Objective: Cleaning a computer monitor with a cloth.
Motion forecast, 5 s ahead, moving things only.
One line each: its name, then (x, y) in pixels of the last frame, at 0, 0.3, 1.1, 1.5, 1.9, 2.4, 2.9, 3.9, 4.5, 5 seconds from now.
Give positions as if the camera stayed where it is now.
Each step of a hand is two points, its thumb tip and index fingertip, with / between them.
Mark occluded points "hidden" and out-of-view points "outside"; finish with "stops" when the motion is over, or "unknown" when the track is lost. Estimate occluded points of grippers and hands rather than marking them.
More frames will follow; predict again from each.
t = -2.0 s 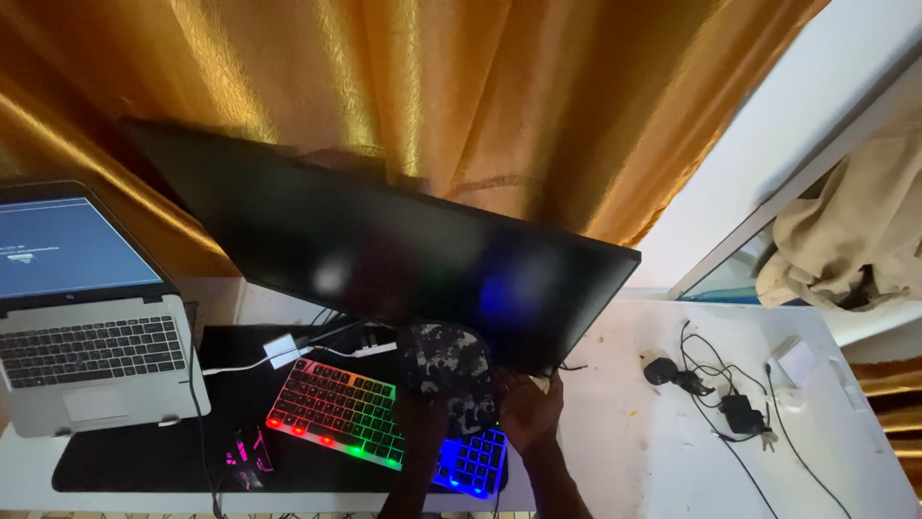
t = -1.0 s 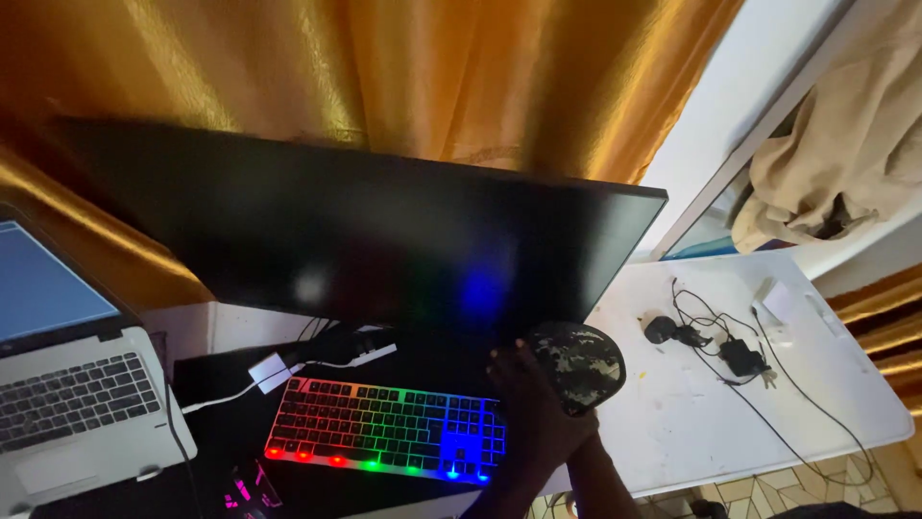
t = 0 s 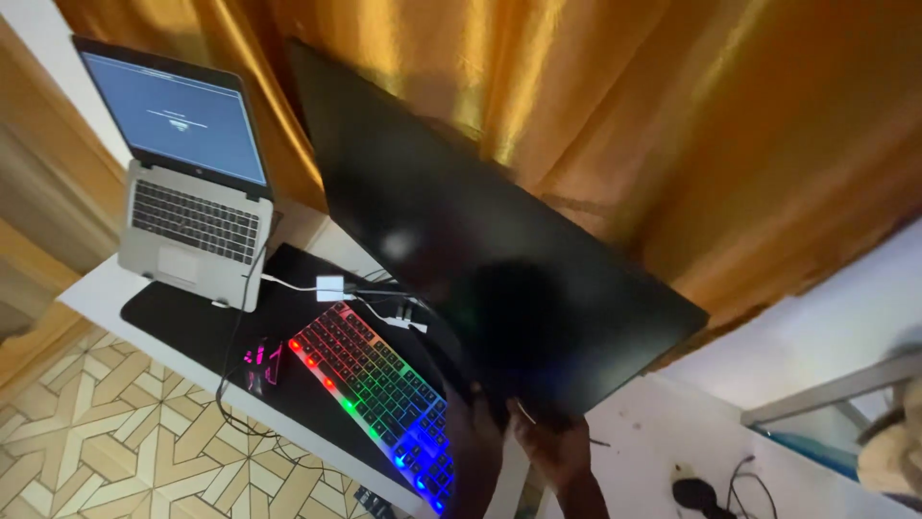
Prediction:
camouflage cloth pad: (458, 368) (463, 339) (502, 348) (478, 337) (507, 363) (489, 370) (494, 368) (602, 277) (571, 298) (539, 279)
black computer monitor: (468, 252) (457, 254) (481, 258) (469, 252) (470, 251) (484, 257) (484, 247) (467, 250) (472, 247) (484, 264)
left hand: (483, 395)/(455, 367) (501, 356)/(461, 335) (543, 372)/(493, 341) (522, 363)/(511, 336) (552, 388)/(535, 363) (538, 389)/(514, 358) (537, 376)/(494, 350) (640, 342)/(618, 252) (619, 342)/(633, 271) (574, 328)/(599, 257)
right hand: (561, 397)/(526, 389) (558, 392)/(532, 390) (544, 427)/(528, 420) (552, 447)/(535, 439) (553, 417)/(533, 413) (548, 376)/(522, 382) (554, 385)/(543, 381) (613, 278)/(595, 268) (678, 238)/(620, 244) (699, 218)/(620, 201)

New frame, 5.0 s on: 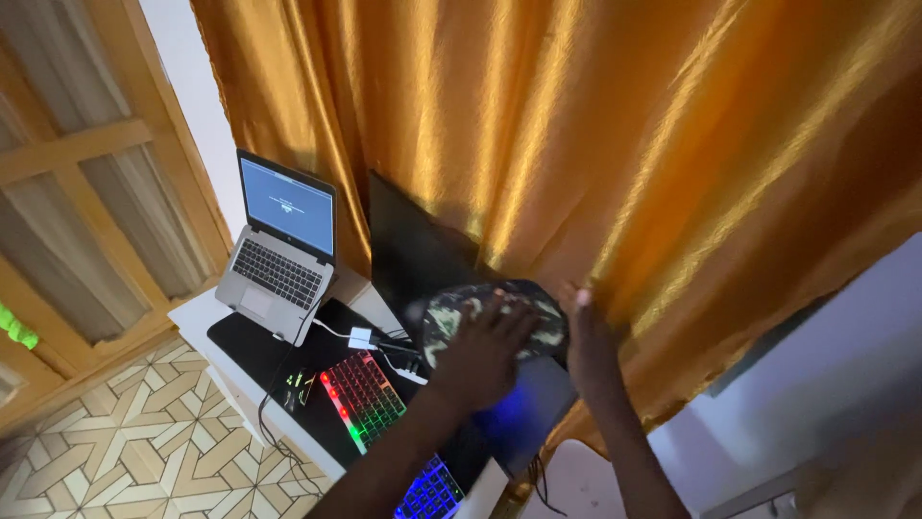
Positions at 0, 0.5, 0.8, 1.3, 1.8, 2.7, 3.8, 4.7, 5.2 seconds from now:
camouflage cloth pad: (493, 324) (492, 320) (460, 270) (443, 254) (425, 245) (393, 209) (386, 193) (421, 270) (459, 317)
black computer monitor: (458, 310) (459, 303) (469, 319) (466, 325) (456, 329) (463, 330) (459, 339) (464, 313) (443, 303)
left hand: (513, 361)/(534, 314) (523, 376)/(539, 346) (473, 301)/(497, 269) (456, 286)/(476, 260) (439, 283)/(461, 246) (403, 235)/(422, 205) (390, 227)/(400, 190) (430, 305)/(429, 257) (463, 357)/(471, 305)
right hand: (587, 294)/(555, 281) (539, 277)/(531, 291) (519, 287)/(514, 282) (481, 279)/(509, 254) (440, 279)/(447, 274) (425, 267)/(429, 216) (424, 267)/(427, 215) (458, 291)/(461, 235) (538, 368)/(554, 341)

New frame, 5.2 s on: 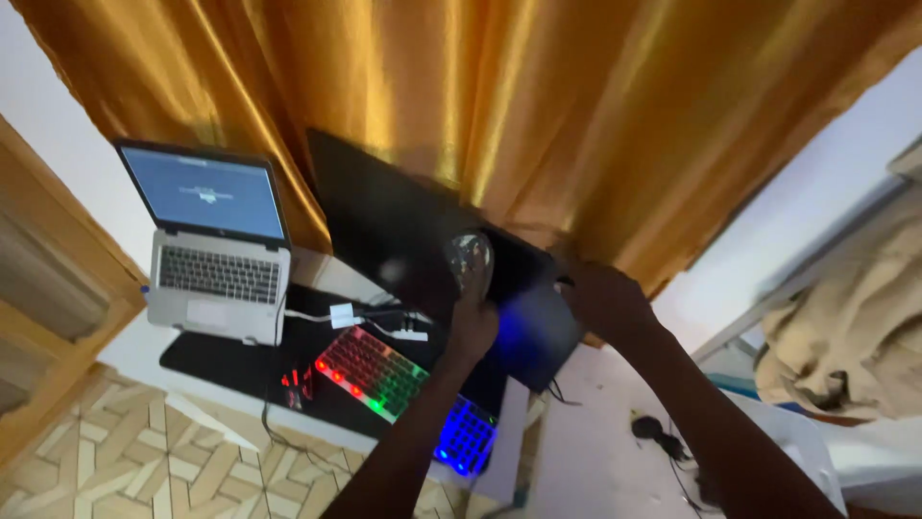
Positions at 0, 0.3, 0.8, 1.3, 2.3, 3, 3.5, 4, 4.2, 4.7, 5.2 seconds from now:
camouflage cloth pad: (471, 268) (513, 293) (515, 303) (481, 333) (477, 326) (479, 325) (475, 323) (478, 325) (483, 329) (490, 337) (493, 335)
black computer monitor: (439, 259) (449, 264) (458, 239) (458, 239) (450, 229) (452, 242) (450, 237) (456, 239) stops
left hand: (484, 304)/(482, 254) (518, 338)/(520, 281) (520, 341)/(523, 299) (500, 347)/(488, 317) (488, 327)/(489, 310) (492, 328)/(490, 311) (489, 326)/(491, 312) (491, 324)/(495, 312) (492, 330)/(493, 315) (500, 339)/(503, 327) (508, 340)/(498, 318)
right hand: (561, 294)/(567, 266) (592, 328)/(602, 272) (558, 366)/(589, 324) (559, 346)/(528, 348) (557, 339)/(533, 334) (542, 341)/(535, 346) (538, 335)/(535, 342) (556, 358)/(537, 320) (563, 351)/(544, 317) (562, 352)/(547, 319) (562, 361)/(553, 324)

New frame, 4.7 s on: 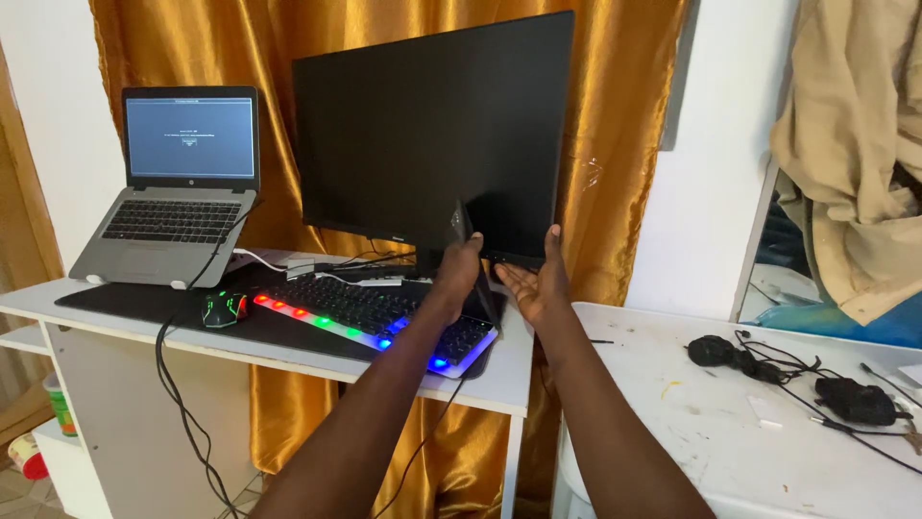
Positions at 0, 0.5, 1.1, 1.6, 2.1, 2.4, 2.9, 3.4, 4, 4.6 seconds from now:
camouflage cloth pad: (468, 252) (471, 249) (493, 238) (510, 238) (500, 237) (519, 225) (506, 235) (517, 230) (517, 241) (513, 227)
left hand: (477, 236)/(484, 250) (488, 236)/(477, 238) (513, 241)/(495, 218) (536, 252)/(521, 210) (525, 261)/(522, 211) (542, 259)/(555, 208) (522, 277)/(558, 230) (523, 282)/(561, 230) (515, 289)/(558, 242) (511, 273)/(550, 226)
right hand: (558, 228)/(539, 242) (559, 232)/(548, 248) (558, 228)/(536, 234) (561, 228)/(530, 233) (562, 228)/(528, 235) (557, 232)/(533, 226) (556, 250)/(530, 249) (548, 266)/(527, 270) (538, 264)/(519, 257) (540, 260)/(515, 260)

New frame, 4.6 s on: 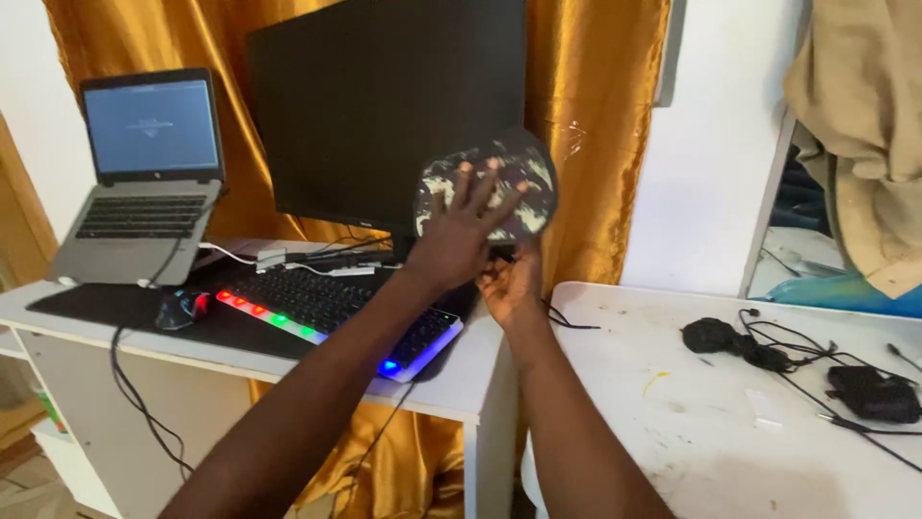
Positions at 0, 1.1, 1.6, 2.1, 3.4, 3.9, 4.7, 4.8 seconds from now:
camouflage cloth pad: (486, 192) (489, 210) (482, 189) (495, 180) (449, 167) (454, 176) (454, 173) (461, 183)
black computer monitor: (382, 118) (382, 109) (385, 106) (385, 113) (394, 104) (393, 105) (392, 95) (392, 96)
left hand: (487, 245)/(527, 190) (496, 265)/(531, 202) (494, 256)/(525, 186) (501, 242)/(535, 178) (442, 213)/(470, 159) (449, 226)/(474, 167) (453, 220)/(479, 168) (458, 227)/(486, 174)
right hand: (527, 229)/(500, 230) (528, 231)/(509, 227) (530, 227)/(510, 224) (531, 225)/(512, 222) (525, 196)/(503, 209) (529, 197)/(511, 206) stops

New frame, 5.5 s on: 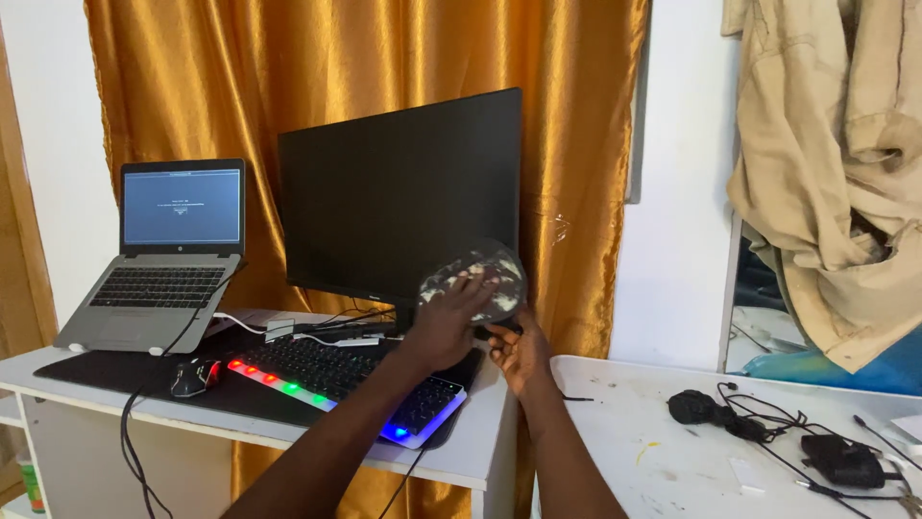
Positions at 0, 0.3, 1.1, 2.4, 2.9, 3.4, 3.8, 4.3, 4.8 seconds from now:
camouflage cloth pad: (471, 288) (466, 271) (458, 230) (399, 193) (286, 200) (277, 180) (313, 272) (357, 241) (396, 302)
black computer monitor: (392, 203) (393, 205) (393, 209) (426, 252) (426, 252) (426, 252) (428, 242) (422, 263) (413, 266)
left hand: (464, 327)/(490, 275) (465, 304)/(489, 258) (478, 265)/(469, 215) (368, 147)/(368, 158) (279, 155)/(300, 181) (282, 144)/(294, 168) (372, 124)/(385, 115) (397, 113)/(415, 121) (409, 105)/(430, 126)
right hand: (522, 302)/(510, 308) (521, 297)/(509, 307) (503, 222)/(522, 210) (414, 185)/(430, 192) (298, 199)/(384, 200) (248, 229)/(298, 174) (311, 257)/(350, 272) (361, 226)/(396, 235) (395, 292)/(429, 303)

